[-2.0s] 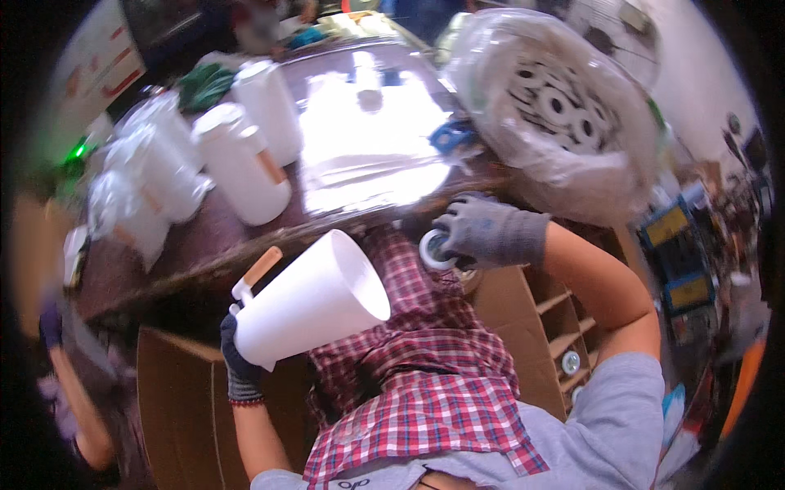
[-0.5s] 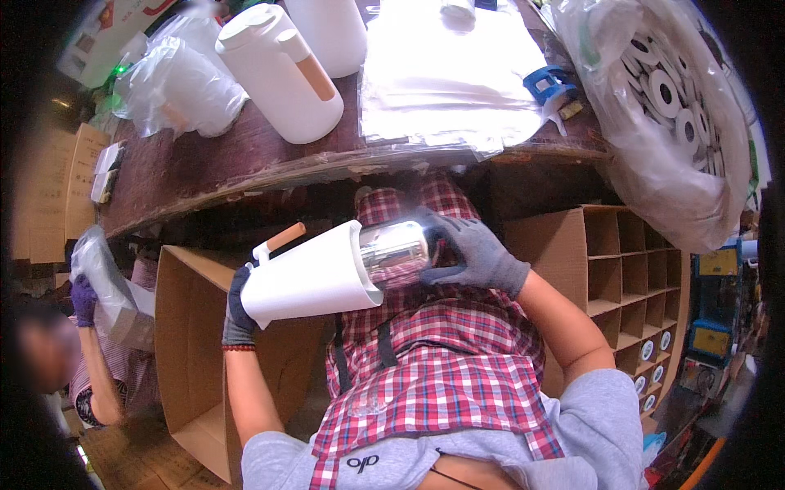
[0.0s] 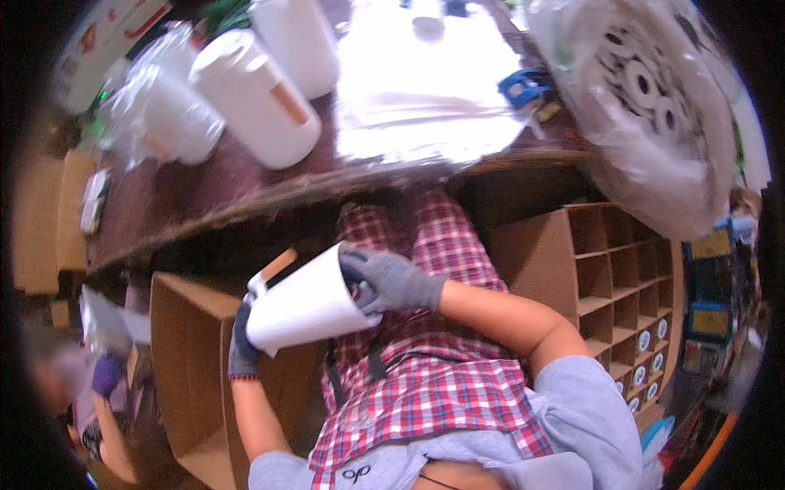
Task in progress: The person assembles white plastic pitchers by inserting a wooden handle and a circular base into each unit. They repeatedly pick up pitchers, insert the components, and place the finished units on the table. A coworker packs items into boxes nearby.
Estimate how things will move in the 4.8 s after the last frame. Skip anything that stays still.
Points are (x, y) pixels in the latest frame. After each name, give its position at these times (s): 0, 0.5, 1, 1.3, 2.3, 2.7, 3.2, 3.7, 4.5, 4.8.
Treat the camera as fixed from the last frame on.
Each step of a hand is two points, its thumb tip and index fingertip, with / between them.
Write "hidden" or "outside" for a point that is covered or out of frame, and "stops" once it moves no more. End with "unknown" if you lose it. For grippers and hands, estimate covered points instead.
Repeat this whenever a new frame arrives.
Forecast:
white pitcher with wooden handle: (307, 304) (308, 305) (307, 310) (332, 306) (349, 284) (340, 293) (324, 282) (340, 244) (370, 282) (379, 278)
silver glass liner: (355, 282) (375, 289) (331, 303) (360, 291) hidden hidden hidden hidden hidden hidden
white circular base with black center: hidden hidden hidden hidden (374, 270) (359, 271) (352, 262) (416, 220) hidden hidden
left hand: (239, 304)/(258, 298) (240, 301)/(261, 290) (254, 300)/(270, 293) (259, 298)/(273, 289) (276, 296)/(287, 287) (283, 301)/(290, 293) (278, 319)/(255, 301) (241, 302)/(243, 264) (358, 408)/(366, 388) (359, 419)/(388, 401)
right hand: (355, 305)/(338, 257) (375, 304)/(368, 270) (640, 140)/(651, 136) (650, 141)/(662, 140) (372, 301)/(366, 264) (362, 307)/(341, 240) (359, 319)/(326, 231) (418, 262)/(395, 152) (417, 229)/(404, 191) (419, 255)/(409, 201)

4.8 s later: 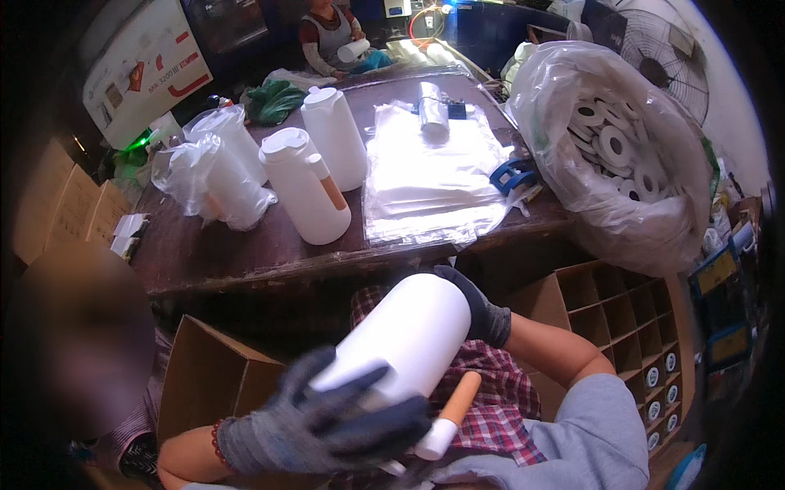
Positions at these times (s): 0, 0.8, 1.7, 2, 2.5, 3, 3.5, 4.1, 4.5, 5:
white pitcher with wooden handle: (392, 345) (357, 344) (445, 319) (403, 342) (388, 343) (404, 342) (404, 342) (391, 332) (227, 257) (239, 187)
clear plastic bag: hidden hidden hidden hidden (422, 195) (361, 243) (403, 311) (376, 336) (213, 253) (237, 182)
left hand: (367, 449)/(397, 416) (348, 352)/(344, 334) (419, 400)/(465, 412) (400, 292)/(389, 251) (362, 279)/(368, 272) (354, 274)/(352, 266) (367, 375)/(366, 374) (362, 411)/(360, 396) (184, 308)/(159, 283) (263, 267)/(226, 230)
right hand: (429, 326)/(420, 279) (438, 351)/(403, 356) (443, 263)/(439, 271) (386, 251)/(381, 258) (430, 178)/(432, 185) (409, 239)/(400, 239) (465, 322)/(464, 322) (450, 369)/(430, 357) (270, 277)/(270, 258) (232, 210)/(244, 187)

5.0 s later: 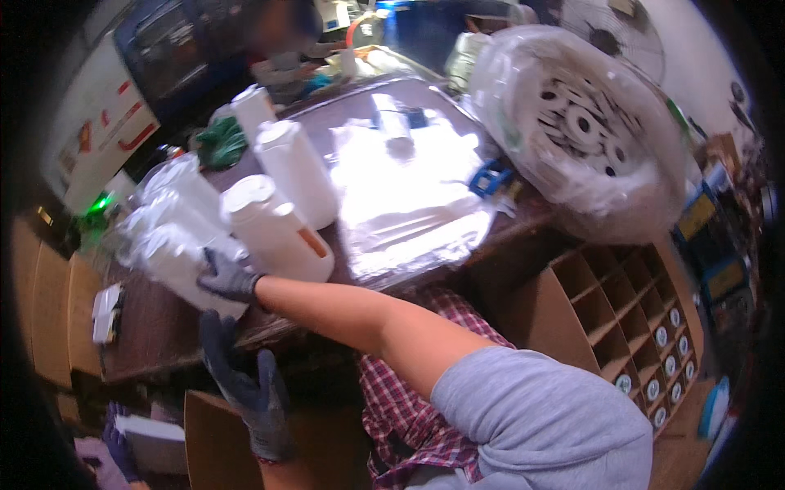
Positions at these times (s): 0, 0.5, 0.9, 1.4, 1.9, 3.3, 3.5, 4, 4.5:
white pitcher with wooden handle: (194, 269) (182, 305) stops
white pitcher with wooden handle: (277, 235) (277, 235) (249, 286) (270, 300) (353, 345) (350, 405) (351, 405) (349, 413) (349, 414)
silver glass liner: hidden (664, 305) (655, 317) (658, 312) (558, 310) (419, 361) (405, 375) (406, 379) (369, 408)
clear plastic bag: (190, 266) (182, 305) stops
left hand: (248, 358)/(197, 332) (226, 235)/(221, 189) (204, 285)/(196, 216) (227, 314)/(185, 263) (269, 365)/(280, 344) (294, 414)/(304, 407) (316, 424)/(306, 411) (288, 422)/(301, 409) (292, 429)/(306, 416)
right hand: (195, 295)/(199, 266) (591, 295)/(588, 284) (646, 328)/(651, 321) (657, 319)/(667, 304) (574, 302)/(561, 289) (459, 380)/(442, 328) (429, 392)/(407, 345) (404, 405)/(398, 380) (545, 142)/(551, 128)

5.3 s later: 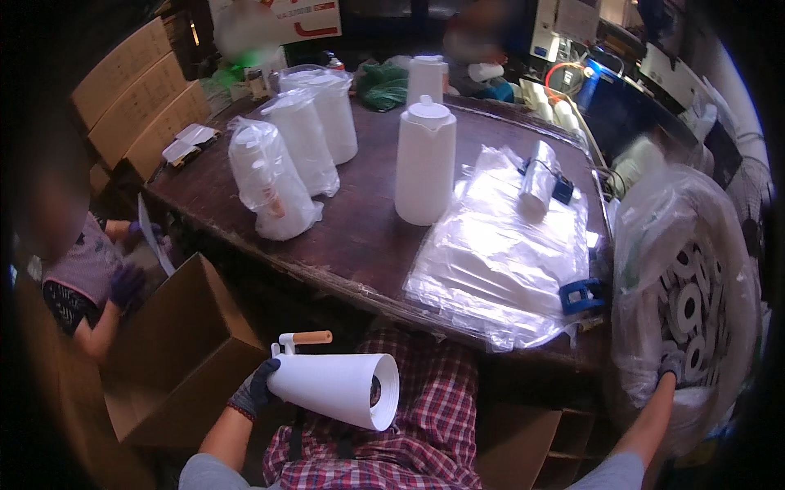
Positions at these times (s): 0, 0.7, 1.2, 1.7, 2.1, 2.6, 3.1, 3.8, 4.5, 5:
white pitcher with wooden handle: (331, 387) (333, 385) (326, 380) (344, 375) (343, 374) (330, 377) (308, 404) (303, 389) (315, 365) (315, 378)
silver glass liner: (374, 391) (376, 389) (350, 383) (377, 376) hidden hidden hidden hidden hidden hidden
white circular base with black center: hidden hidden (690, 359) (424, 357) (375, 375) (374, 374) (329, 422) (353, 390) (376, 354) (372, 376)
left hand: (275, 361)/(291, 360) (270, 361)/(283, 359) (263, 356)/(284, 354) (276, 358)/(296, 358) (277, 363)/(300, 362) (279, 360)/(299, 358) (282, 372)/(290, 369) (246, 360)/(264, 351) (238, 359)/(266, 348) (246, 362)/(270, 349)
right hand: (669, 350)/(678, 346) (687, 348)/(698, 348) (696, 352)/(704, 352) (439, 374)/(447, 350) (376, 390)/(379, 368) (364, 382)/(379, 340) (325, 451)/(315, 383) (364, 432)/(365, 343) (400, 391)/(404, 317) (405, 371)/(403, 326)

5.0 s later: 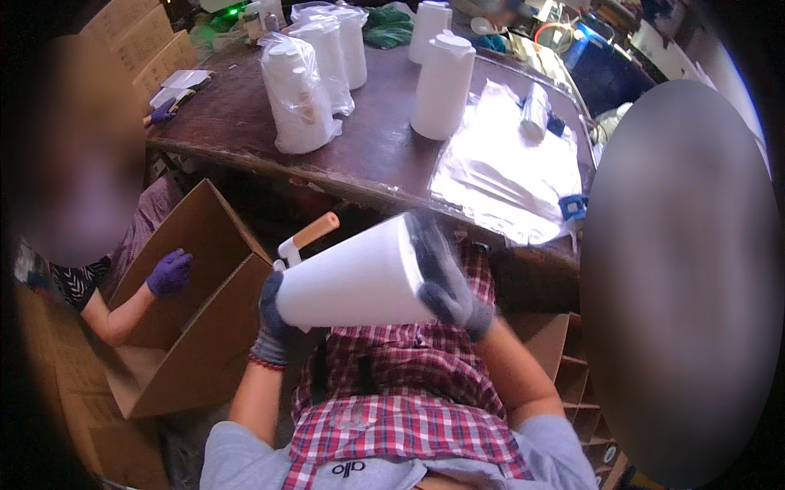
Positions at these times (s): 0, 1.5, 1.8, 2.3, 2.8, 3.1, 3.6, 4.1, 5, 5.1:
white pitcher with wooden handle: (356, 277) (398, 315) (404, 313) (411, 313) (398, 308) (405, 309) (413, 308) (416, 308) (431, 328) (428, 320)
white circular base with black center: (423, 260) (410, 268) (418, 264) (430, 264) (410, 254) (423, 262) (435, 254) (440, 259) (479, 303) (469, 291)
left hand: (271, 275)/(293, 263) (379, 208)/(424, 226) (373, 207)/(422, 232) (403, 228)/(419, 215) (384, 216)/(419, 224) (413, 250)/(425, 234) (394, 210)/(411, 203) (414, 218)/(448, 229) (457, 241)/(484, 250) (450, 234)/(478, 240)
right hand: (465, 241)/(446, 212) (454, 298)/(435, 235) (516, 248)/(479, 222) (507, 239)/(457, 262) (525, 281)/(518, 236) (529, 264)/(492, 208) (496, 247)/(465, 217) (527, 224)/(485, 186) (494, 224)/(478, 173) (476, 257)/(464, 206)

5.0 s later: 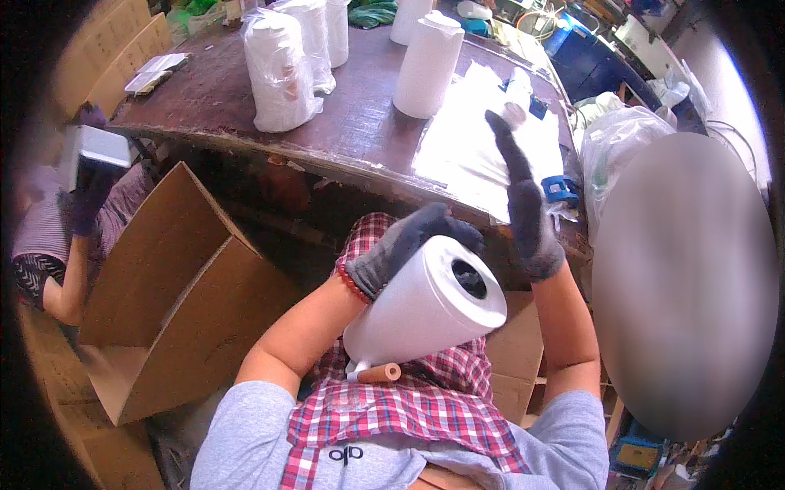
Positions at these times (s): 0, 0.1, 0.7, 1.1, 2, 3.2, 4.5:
white pitcher with wooden handle: (420, 306) (419, 298) (406, 303) (412, 317) (383, 330) (462, 342) (426, 259)
white circular base with black center: (467, 279) (460, 267) (457, 258) (478, 278) (428, 294) hidden hidden
left hand: (444, 216)/(472, 226) (438, 208)/(466, 215) (408, 264)/(424, 244) (426, 283)/(448, 249) (379, 306)/(407, 243) (403, 313)/(397, 305) (265, 242)/(319, 181)
right hand: (489, 197)/(470, 146) (470, 230)/(455, 180) (455, 302)/(440, 212) (479, 317)/(453, 227) (429, 357)/(396, 250) (510, 319)/(507, 293) (556, 234)/(556, 200)

